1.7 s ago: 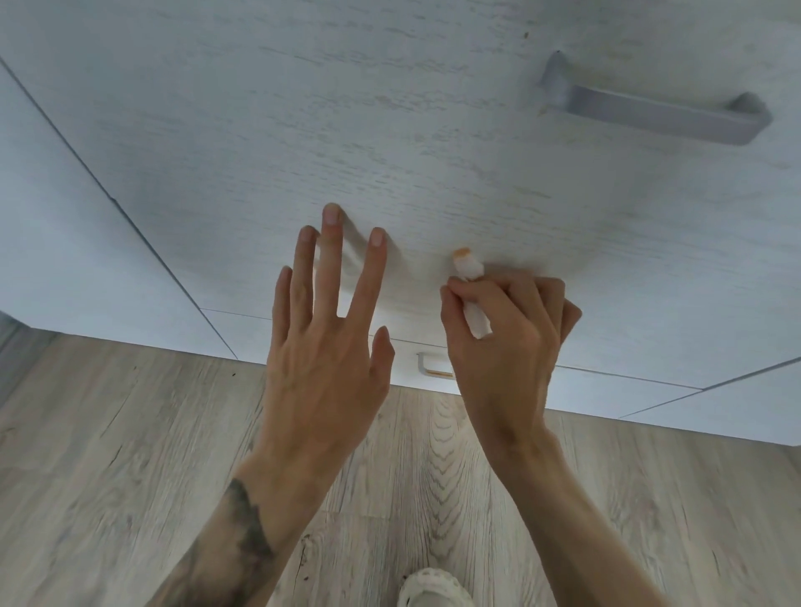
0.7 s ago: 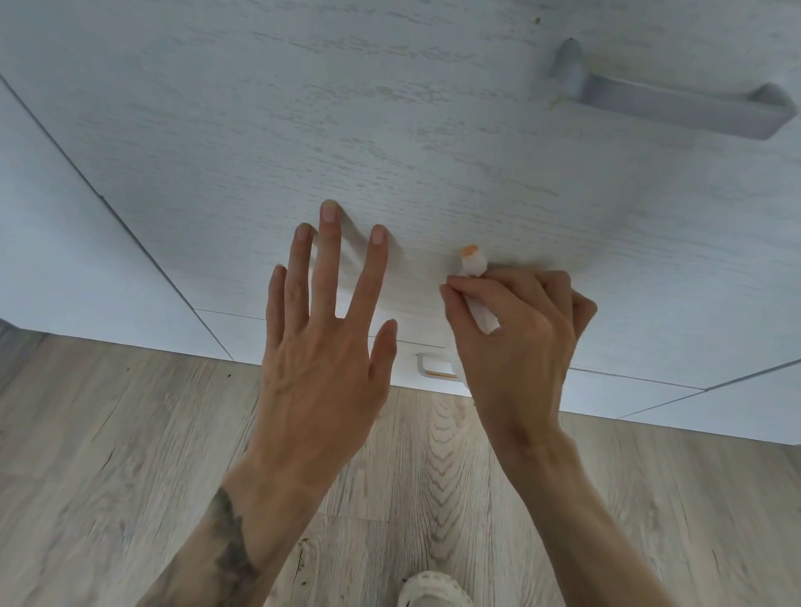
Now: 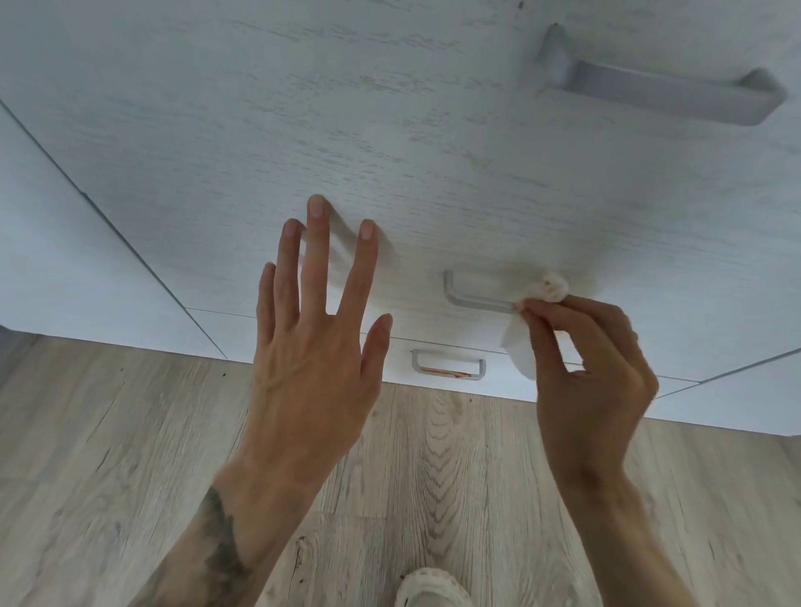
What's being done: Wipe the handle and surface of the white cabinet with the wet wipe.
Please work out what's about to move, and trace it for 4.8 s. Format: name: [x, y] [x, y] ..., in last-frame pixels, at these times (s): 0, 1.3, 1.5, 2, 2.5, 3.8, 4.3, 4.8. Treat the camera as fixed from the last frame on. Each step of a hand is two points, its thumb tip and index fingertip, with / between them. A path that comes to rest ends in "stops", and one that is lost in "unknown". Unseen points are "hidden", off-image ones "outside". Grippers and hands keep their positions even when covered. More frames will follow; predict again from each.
white wet wipe with orange stains: [533, 308] [558, 305] [547, 313] [506, 294] [469, 290] [476, 368] [464, 371] [444, 367]
left hand: [380, 316]/[356, 223] [385, 316]/[364, 224] [381, 316]/[363, 223] [383, 314]/[364, 222] [383, 311]/[366, 220] [357, 329]/[333, 261] [378, 291]/[345, 239] [374, 297]/[347, 243]
right hand: [534, 316]/[536, 305] [548, 321]/[561, 301] [546, 330]/[544, 309] [512, 313]/[514, 299] [479, 308]/[481, 300] [478, 386]/[477, 367] [476, 389]/[471, 377] [453, 382]/[449, 370]

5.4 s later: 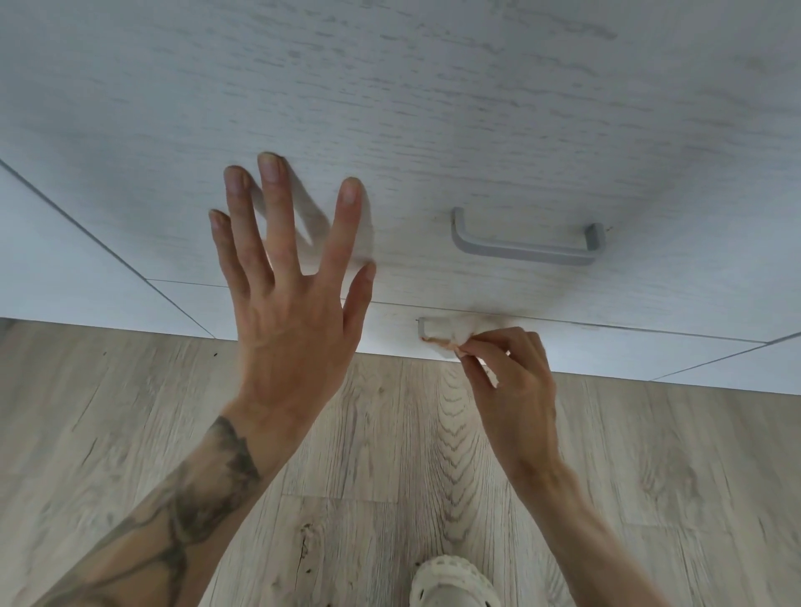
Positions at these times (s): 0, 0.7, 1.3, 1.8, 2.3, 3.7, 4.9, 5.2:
white wet wipe with orange stains: [458, 337] [429, 326] [434, 332] [492, 339] [440, 329] [412, 337] [489, 346] [439, 325]
left hand: [359, 256]/[323, 180] [361, 259]/[325, 182] [361, 257]/[325, 182] [362, 257]/[321, 180] [361, 259]/[323, 180] [353, 257]/[321, 183] [348, 259]/[320, 182] [345, 267]/[324, 185]
right hand: [466, 356]/[465, 345] [424, 338]/[427, 338] [444, 351]/[441, 344] [496, 351]/[495, 331] [440, 350]/[438, 334] [423, 349]/[422, 340] [495, 359]/[500, 347] [437, 348]/[438, 335]

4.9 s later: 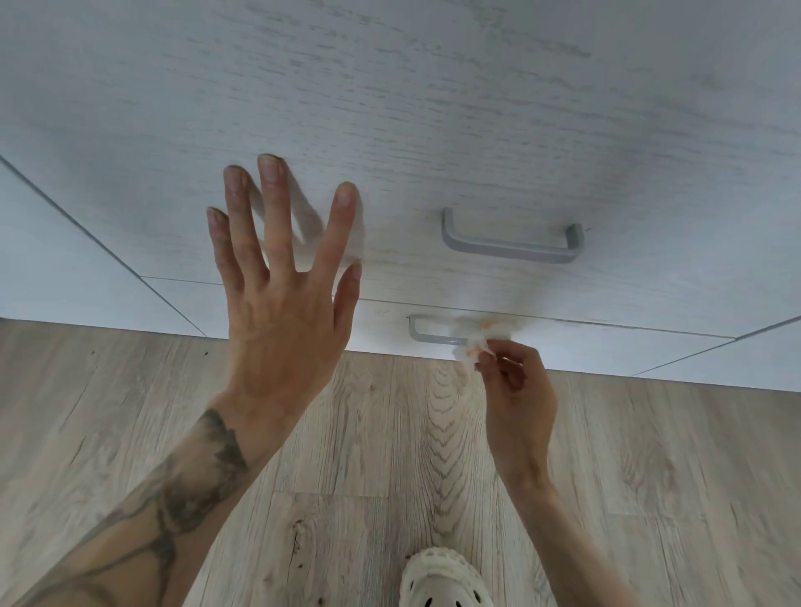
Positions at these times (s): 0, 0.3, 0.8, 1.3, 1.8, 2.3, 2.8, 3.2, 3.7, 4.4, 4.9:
white wet wipe with orange stains: [478, 343] [430, 322] [477, 341] hidden hidden hidden hidden hidden hidden hidden hidden
left hand: [343, 257]/[317, 182] [340, 265]/[321, 185] [326, 301]/[322, 200] unknown
right hand: [484, 355]/[488, 344] [428, 344]/[429, 331] [487, 351]/[492, 334] unknown

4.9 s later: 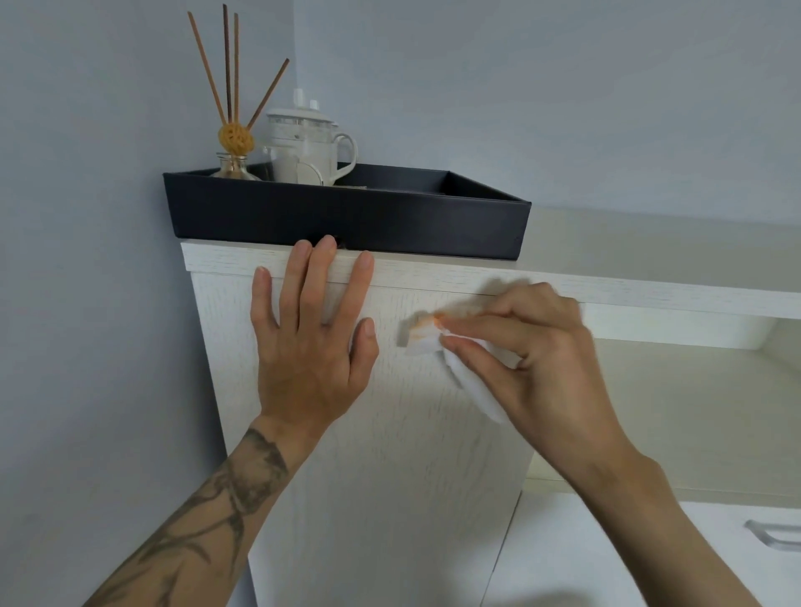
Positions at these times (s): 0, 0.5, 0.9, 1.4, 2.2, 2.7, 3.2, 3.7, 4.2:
white wet wipe with orange stains: [443, 338] [433, 337] [428, 333] [423, 333] [433, 329] [498, 335] [532, 338] [532, 340] [529, 332]
right hand: [454, 336]/[446, 317] [442, 336]/[435, 318] [429, 326]/[424, 319] [430, 328]/[426, 328] [450, 341]/[445, 325] [517, 345]/[509, 328] [532, 348]/[533, 331] [538, 353]/[538, 334] [530, 360]/[527, 344]

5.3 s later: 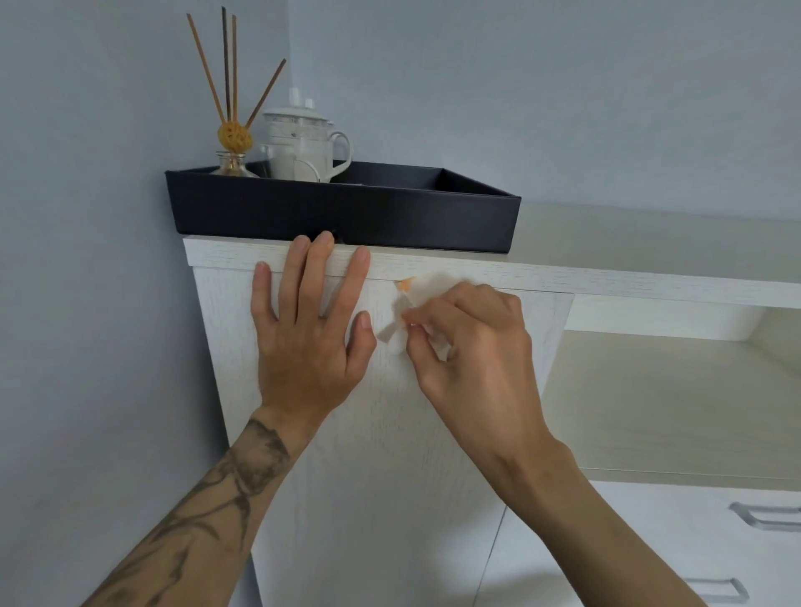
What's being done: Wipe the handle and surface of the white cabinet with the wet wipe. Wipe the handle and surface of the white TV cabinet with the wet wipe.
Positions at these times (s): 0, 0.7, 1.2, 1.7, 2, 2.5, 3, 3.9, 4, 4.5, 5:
white wet wipe with orange stains: [416, 310] [504, 318] [488, 349] [429, 290] outside hidden hidden hidden hidden hidden hidden
left hand: [357, 306]/[346, 246] [354, 305]/[347, 246] [356, 299]/[345, 244] [342, 310]/[341, 254] outside unknown
right hand: [421, 327]/[414, 322] [514, 338]/[505, 328] [494, 362]/[491, 348] [426, 301]/[426, 282] outside unknown

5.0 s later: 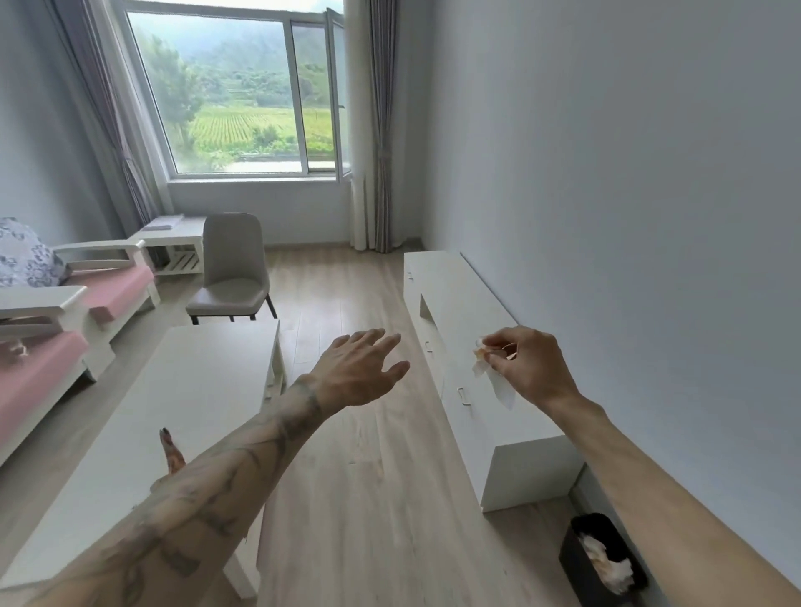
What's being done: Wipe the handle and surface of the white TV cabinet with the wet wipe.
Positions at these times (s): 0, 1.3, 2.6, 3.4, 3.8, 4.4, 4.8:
white wet wipe with orange stains: [492, 367] [455, 287] [462, 399] stops
left hand: [406, 360]/[399, 329] [425, 273]/[433, 268] [459, 366]/[466, 362] stops
right hand: [485, 356]/[485, 346] [454, 282]/[458, 283] [461, 400]/[466, 400] stops

